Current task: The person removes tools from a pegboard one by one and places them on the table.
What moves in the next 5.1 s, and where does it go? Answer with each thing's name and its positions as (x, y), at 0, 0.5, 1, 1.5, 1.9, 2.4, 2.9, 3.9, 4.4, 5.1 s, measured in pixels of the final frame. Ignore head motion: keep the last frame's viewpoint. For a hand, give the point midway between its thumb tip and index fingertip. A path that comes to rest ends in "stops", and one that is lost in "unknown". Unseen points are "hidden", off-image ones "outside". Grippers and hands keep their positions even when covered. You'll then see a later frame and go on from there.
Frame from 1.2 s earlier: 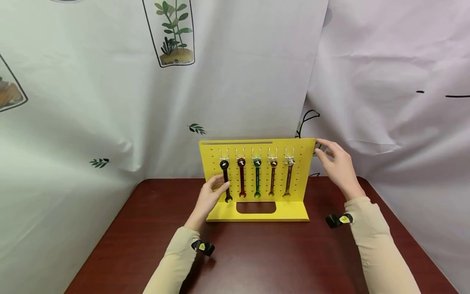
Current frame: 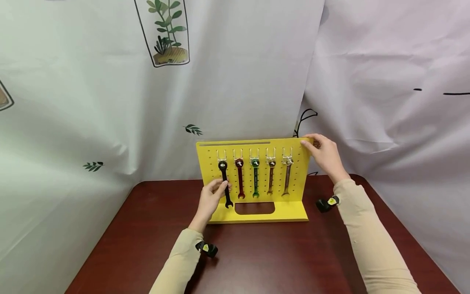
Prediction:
black wrench: (225, 184) (225, 185) (224, 188) (225, 188) (219, 188) (199, 185) (189, 192) (193, 208) (193, 212) (192, 213)
left hand: (224, 182) (223, 185) (222, 187) (223, 186) (218, 186) (195, 181) (185, 187) (188, 201) (189, 205) (189, 208)

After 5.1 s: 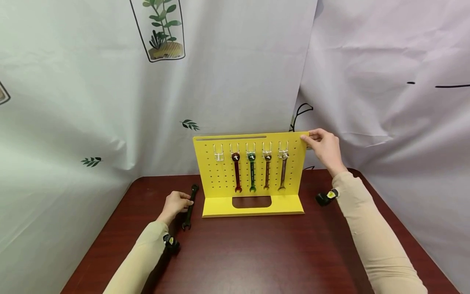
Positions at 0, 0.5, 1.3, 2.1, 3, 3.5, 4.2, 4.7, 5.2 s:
left hand: (187, 202) (187, 203) (187, 204) (190, 190) (213, 177) (222, 177) (232, 178) (234, 174) (235, 170)

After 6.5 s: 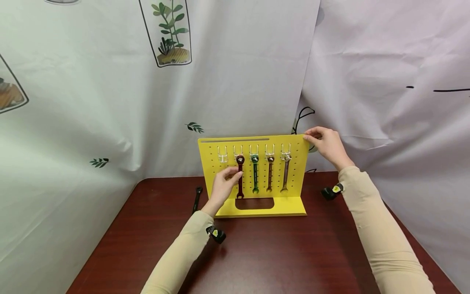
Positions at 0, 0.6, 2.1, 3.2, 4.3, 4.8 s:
red wrench: (240, 177) (241, 179) (203, 174) (179, 182) (182, 204) (184, 207)
left hand: (239, 172) (240, 174) (198, 167) (174, 173) (179, 195) (181, 199)

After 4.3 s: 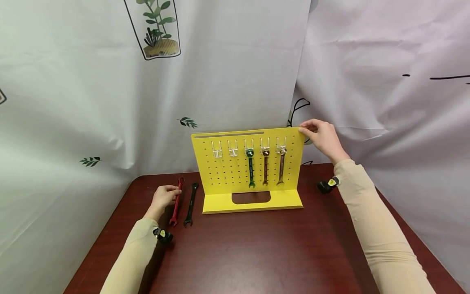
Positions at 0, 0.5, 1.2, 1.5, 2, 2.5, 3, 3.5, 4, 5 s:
red wrench: (177, 202) (179, 203) (181, 202) (181, 203) (181, 202) (180, 205) (175, 212) stops
left hand: (174, 193) (176, 196) (178, 196) (178, 196) (178, 196) (178, 197) (177, 195) (184, 188) (197, 183) (222, 172)

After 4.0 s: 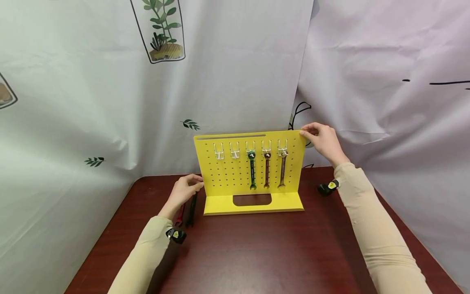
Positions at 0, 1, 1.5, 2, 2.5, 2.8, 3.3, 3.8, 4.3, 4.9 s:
left hand: (199, 184) (224, 173) (235, 172) (243, 170) (249, 168) (252, 166) stops

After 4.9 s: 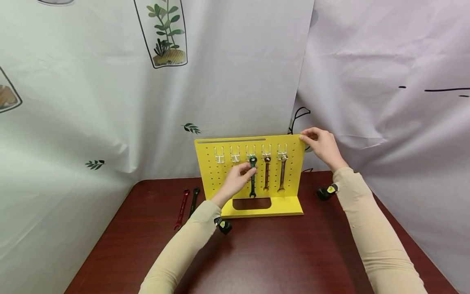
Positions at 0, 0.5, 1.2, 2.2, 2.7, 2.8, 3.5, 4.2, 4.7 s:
green wrench: (253, 177) (254, 178) (246, 178) (192, 171) (170, 175) (169, 177) (166, 191) (170, 198) (172, 199)
left hand: (254, 171) (256, 172) (247, 173) (187, 160) (164, 160) (164, 162) (163, 175) (166, 183) (168, 186)

